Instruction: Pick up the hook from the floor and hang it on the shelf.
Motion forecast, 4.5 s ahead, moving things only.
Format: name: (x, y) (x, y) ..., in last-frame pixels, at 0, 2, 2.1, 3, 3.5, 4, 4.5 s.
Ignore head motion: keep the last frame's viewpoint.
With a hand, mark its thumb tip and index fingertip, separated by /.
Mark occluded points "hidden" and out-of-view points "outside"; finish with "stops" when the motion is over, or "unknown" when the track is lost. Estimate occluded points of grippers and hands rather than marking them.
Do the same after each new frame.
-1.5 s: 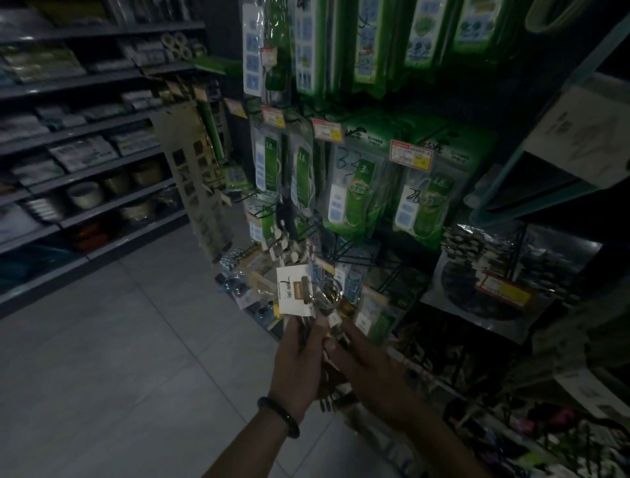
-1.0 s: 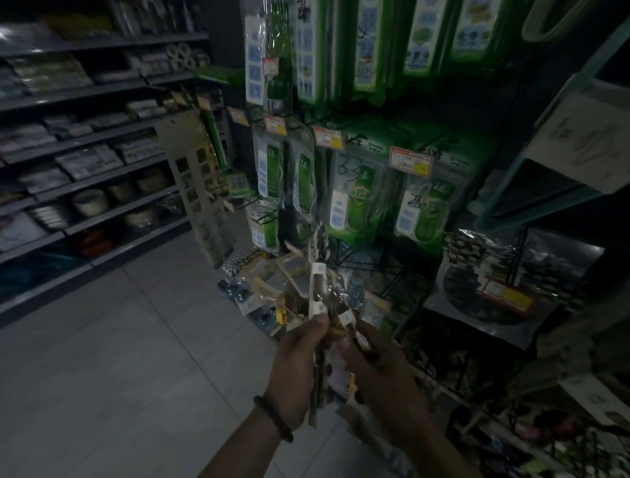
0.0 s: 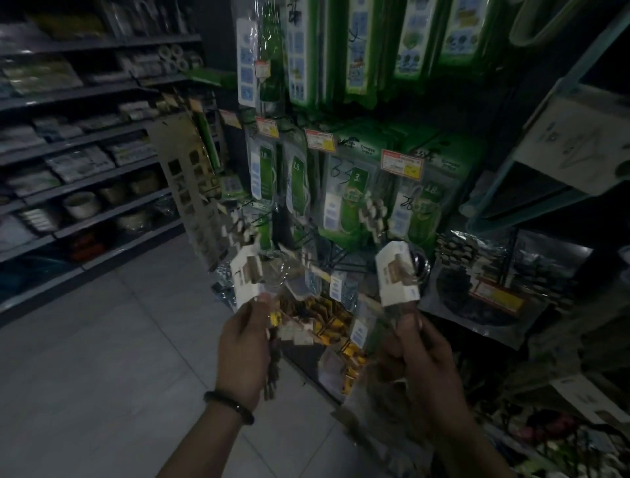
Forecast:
metal clip hanger pack with white label: (398, 274) hidden (501, 284) (528, 282) hidden hidden hidden
metal clip hanger pack with white label: (247, 276) (433, 237) (432, 235) (435, 256) (473, 292) (533, 332) (536, 395)
left hand: (266, 293)/(282, 312) (475, 275)/(484, 251) (474, 273)/(486, 249) (484, 277)/(468, 313) (486, 306)/(484, 313) (450, 292)/(451, 283) (485, 293)/(494, 278)

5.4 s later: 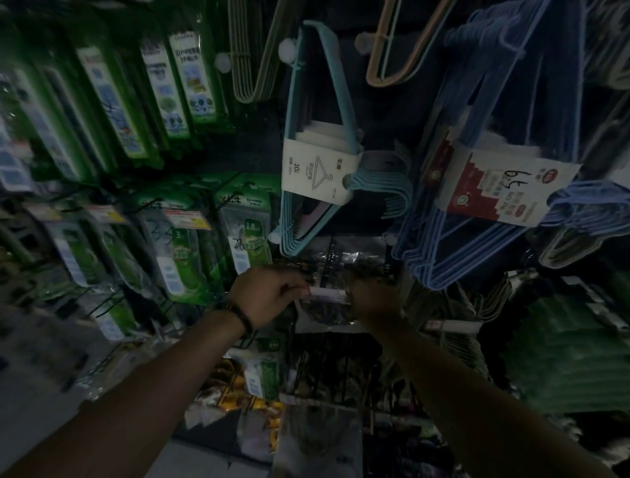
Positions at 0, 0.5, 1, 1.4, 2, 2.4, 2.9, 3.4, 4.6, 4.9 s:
metal clip hanger pack with white label: hidden hidden outside outside outside outside outside (205, 441) (325, 290) (324, 287)
left hand: (306, 285)/(309, 287) (265, 408)/(268, 404) outside unknown
right hand: (351, 286)/(352, 289) (319, 371)/(319, 363) outside outside outside outside outside (214, 440)/(228, 404) (342, 329)/(338, 319) (345, 308)/(344, 299)

